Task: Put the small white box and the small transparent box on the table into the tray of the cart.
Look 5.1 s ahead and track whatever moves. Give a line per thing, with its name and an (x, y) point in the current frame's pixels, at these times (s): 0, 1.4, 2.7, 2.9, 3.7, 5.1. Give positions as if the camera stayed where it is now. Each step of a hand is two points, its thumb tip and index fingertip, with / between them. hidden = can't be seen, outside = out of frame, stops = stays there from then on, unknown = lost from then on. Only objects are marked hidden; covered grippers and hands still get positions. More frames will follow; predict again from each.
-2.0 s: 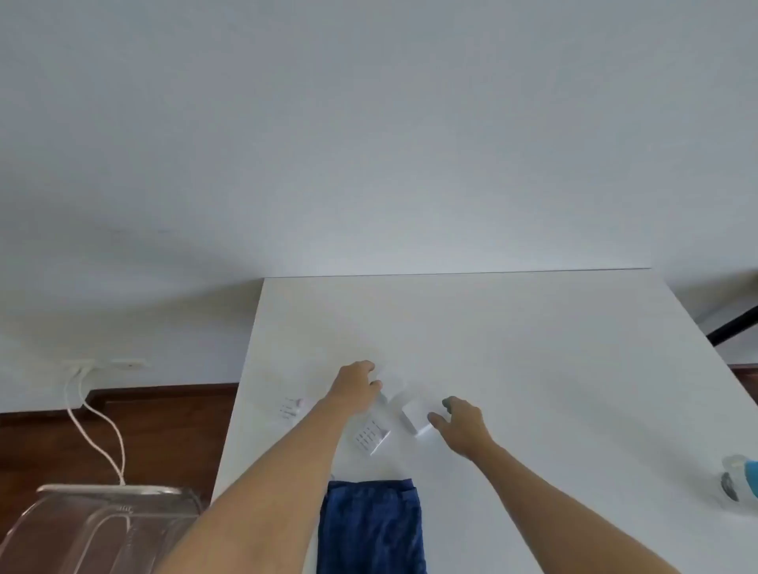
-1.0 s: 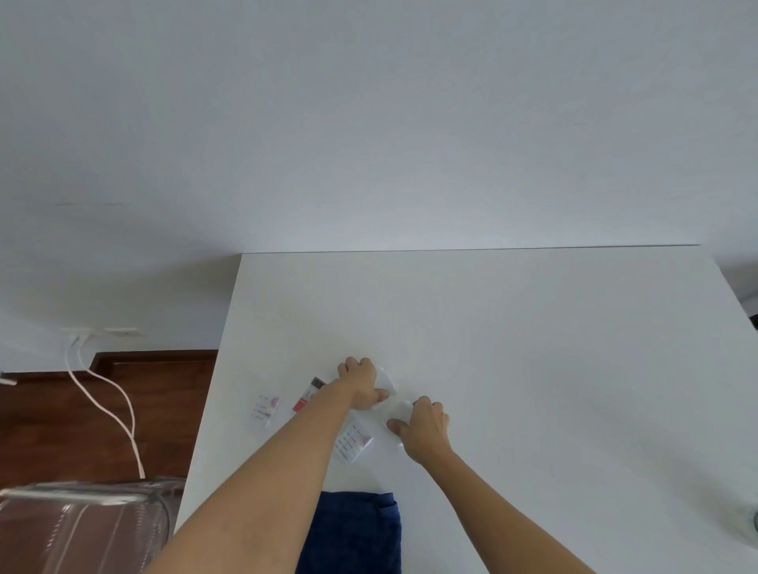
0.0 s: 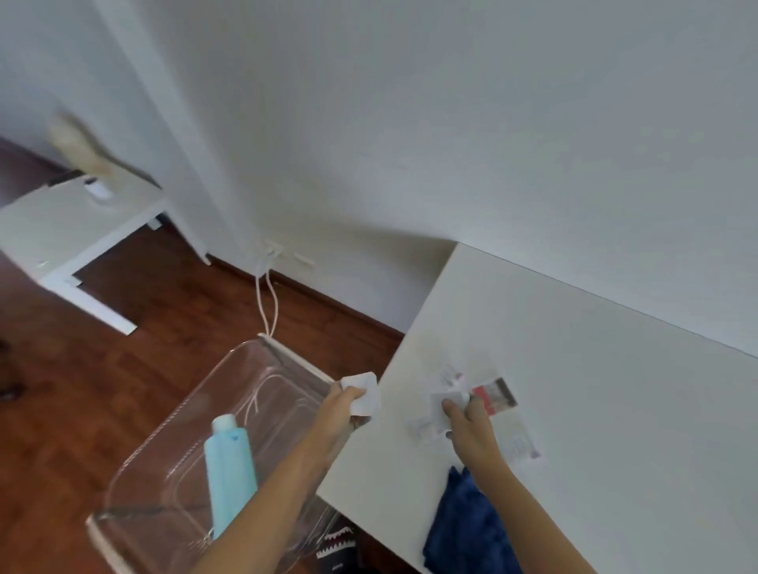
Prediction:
small white box: (361, 394) (261, 377) stops
small white box: (448, 408) (287, 393) (282, 387) stops
small transparent box: (424, 428) (424, 428) (424, 428) (424, 428) (430, 424) (283, 428)
small clear box with red and black label: (494, 396) (494, 396) (494, 396) (494, 396) (494, 396) (342, 413)
left hand: (361, 393)/(364, 384) (255, 364)/(266, 367) (238, 380)/(246, 381) (253, 393)/(266, 389) (435, 433)/(423, 409) (283, 432)/(274, 431)
right hand: (447, 402)/(449, 402) (293, 386)/(299, 402) (299, 388)/(289, 397) (331, 405)/(330, 410) (514, 413)/(529, 404) (345, 420)/(351, 400)

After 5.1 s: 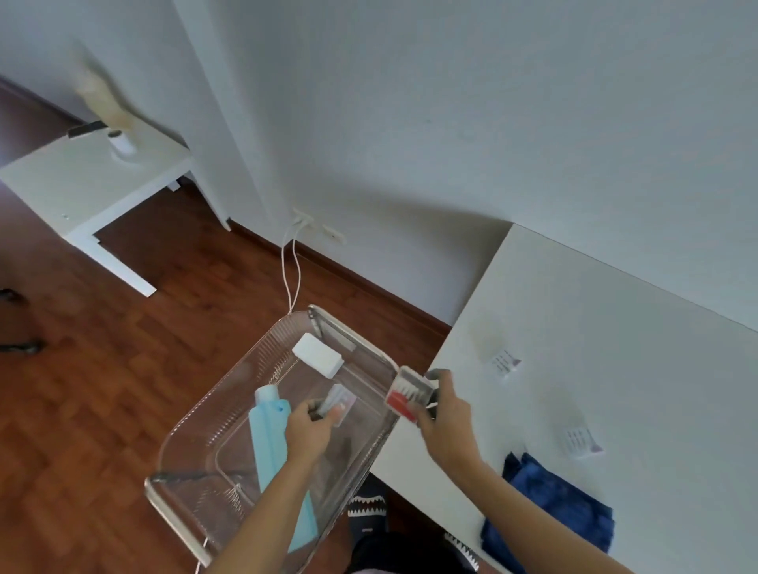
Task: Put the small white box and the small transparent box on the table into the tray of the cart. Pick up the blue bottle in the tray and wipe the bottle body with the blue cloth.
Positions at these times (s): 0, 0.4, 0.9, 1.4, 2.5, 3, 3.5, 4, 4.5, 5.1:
small transparent box: (338, 404) (335, 391) (341, 379) (342, 377) (342, 377) (342, 377) (342, 377) hidden hidden hidden
small transparent box: (505, 363) (505, 363) (505, 363) (505, 363) (506, 362) (511, 375) (401, 377) (335, 382) (341, 377) (344, 374)
small transparent box: (580, 440) (580, 440) (580, 440) (580, 440) (583, 443) (576, 437) (469, 393) (357, 400) (361, 388) (362, 391)
small clear box with red and black label: (410, 394) (359, 405) (361, 395) (356, 395) stops
left hand: (339, 408)/(328, 406) (332, 397)/(327, 394) (336, 383)/(332, 384) (333, 384)/(324, 376) (513, 369)/(496, 354) (515, 381)/(505, 363) (406, 385)/(394, 370) (335, 389)/(325, 383) (333, 387)/(329, 378) (236, 434)/(230, 430)
right hand: (412, 402)/(420, 382) (361, 409)/(359, 389) (367, 401)/(361, 393) (363, 397)/(361, 381) (575, 442)/(600, 437) (562, 440)/(590, 434) (459, 398)/(468, 387) (364, 406)/(362, 384) (367, 400)/(371, 382) (326, 429)/(327, 418)

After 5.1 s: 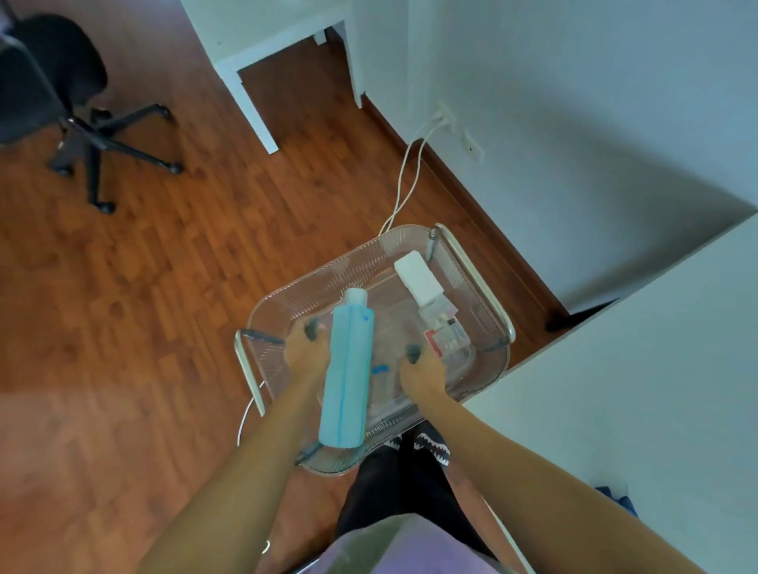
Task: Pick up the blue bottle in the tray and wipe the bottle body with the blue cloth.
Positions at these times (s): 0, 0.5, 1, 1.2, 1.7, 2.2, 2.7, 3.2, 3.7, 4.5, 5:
light blue bottle: (348, 373) (349, 373) (329, 324) (315, 298) (311, 313) (312, 311) (312, 311) (312, 311) (312, 311) (322, 301) (327, 313)
dark blue cloth: (616, 499) (616, 499) (616, 499) (616, 499) (616, 499) (616, 499) (616, 499) outside (476, 491) (325, 315) (334, 309)
left hand: (321, 326)/(316, 318) (344, 332)/(336, 328) (316, 307)/(311, 283) (306, 303)/(291, 267) (307, 347)/(285, 289) (348, 382)/(315, 320) (555, 550)/(575, 503) (557, 570)/(570, 533) (392, 485)/(388, 448) (315, 280)/(331, 287) (314, 276)/(317, 257)
right hand: (405, 359)/(408, 348) (356, 352)/(367, 352) (337, 326)/(348, 305) (324, 312)/(338, 283) (326, 336)/(333, 302) (398, 374)/(415, 335) (613, 570)/(659, 542) outside (472, 511)/(486, 488) (311, 323)/(337, 298) (334, 274)/(322, 291)

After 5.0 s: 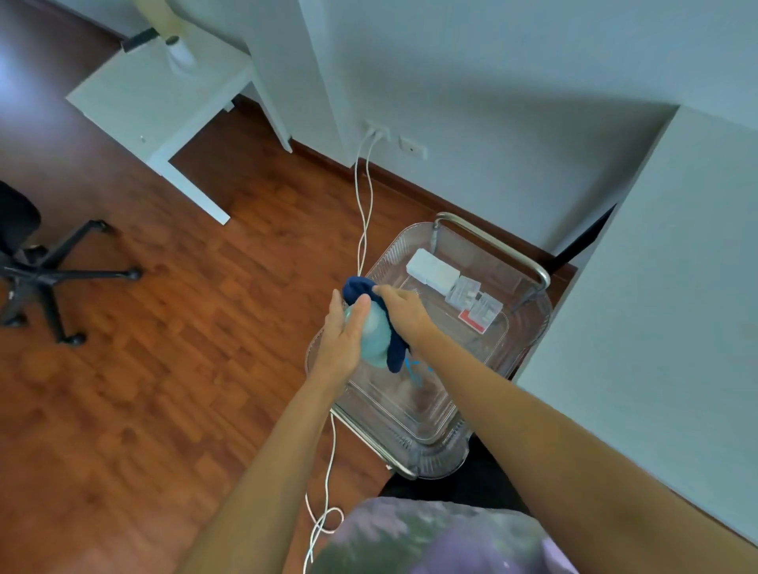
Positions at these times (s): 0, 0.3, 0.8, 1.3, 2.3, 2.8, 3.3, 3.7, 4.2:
light blue bottle: (372, 333) (370, 329) (375, 327) (363, 329) (357, 328) (352, 329) (352, 337) (348, 333) (345, 336)
dark blue cloth: (386, 322) (390, 327) (390, 342) (396, 353) (393, 364) (389, 365) (388, 348) (387, 362) (386, 369)
left hand: (368, 296)/(352, 283) (365, 298)/(336, 288) (363, 301)/(341, 297) (361, 308)/(347, 282) (379, 349)/(359, 314) (371, 354)/(358, 321) (365, 348)/(355, 317) (371, 346)/(350, 323) (370, 351)/(348, 330)
right hand: (375, 290)/(372, 309) (398, 309)/(379, 315) (399, 307)/(379, 321) (401, 313)/(413, 281) (387, 335)/(388, 311) (382, 338)/(386, 315) (375, 324)/(368, 304) (377, 340)/(374, 314) (372, 351)/(373, 322)

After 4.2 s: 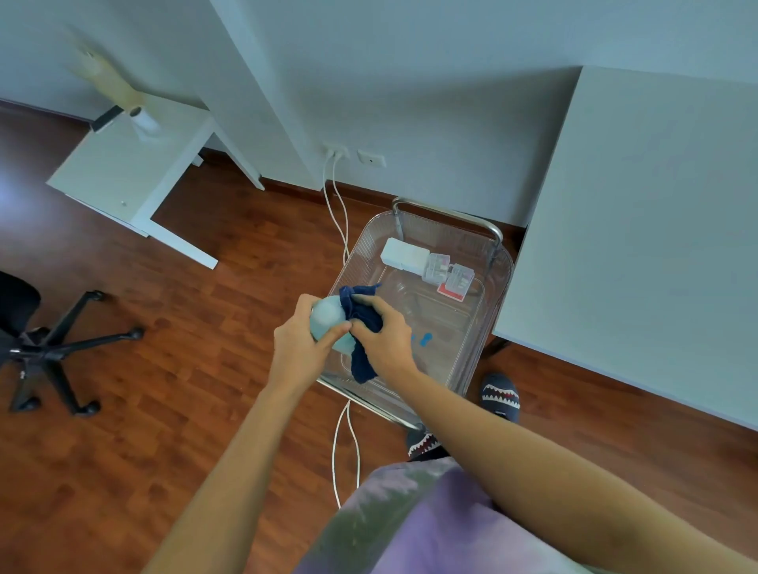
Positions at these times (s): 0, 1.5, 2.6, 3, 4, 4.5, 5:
light blue bottle: (333, 323) (341, 323) (336, 331) (342, 330) (347, 332) (349, 327) (342, 324)
dark blue cloth: (364, 328) (369, 316) (365, 328) (370, 324) (377, 329) stops
left hand: (350, 320)/(328, 308) (343, 297)/(327, 292) (348, 323)/(323, 312) (343, 318)/(332, 309) (348, 314)/(325, 316) (351, 325)/(338, 301) (353, 323)/(324, 294)
right hand: (354, 323)/(350, 298) (358, 310)/(347, 289) (356, 329)/(348, 304) (361, 318)/(352, 295) (366, 307)/(358, 300) (374, 309)/(364, 303) (370, 315)/(361, 308)

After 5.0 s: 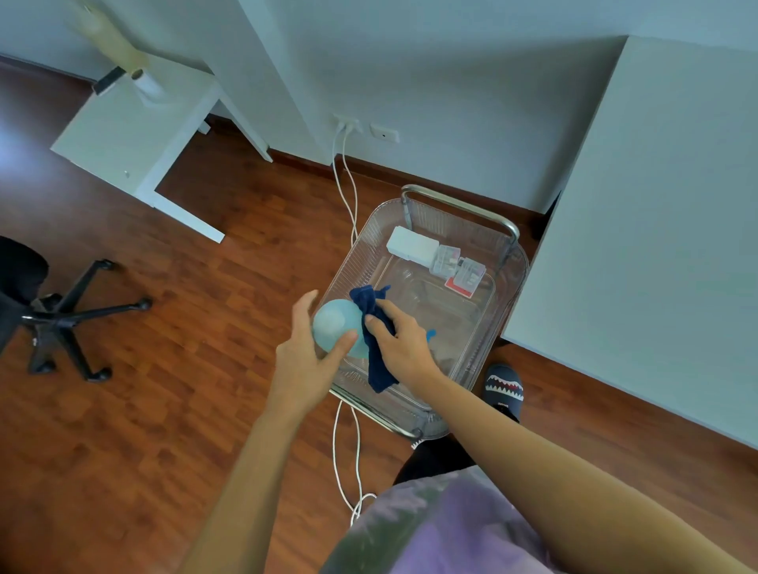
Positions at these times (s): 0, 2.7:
light blue bottle: (340, 328) (286, 331)
dark blue cloth: (375, 336) (294, 272)
left hand: (351, 327)/(322, 294) (253, 306)/(234, 307)
right hand: (371, 317)/(362, 308) (296, 276)/(284, 292)

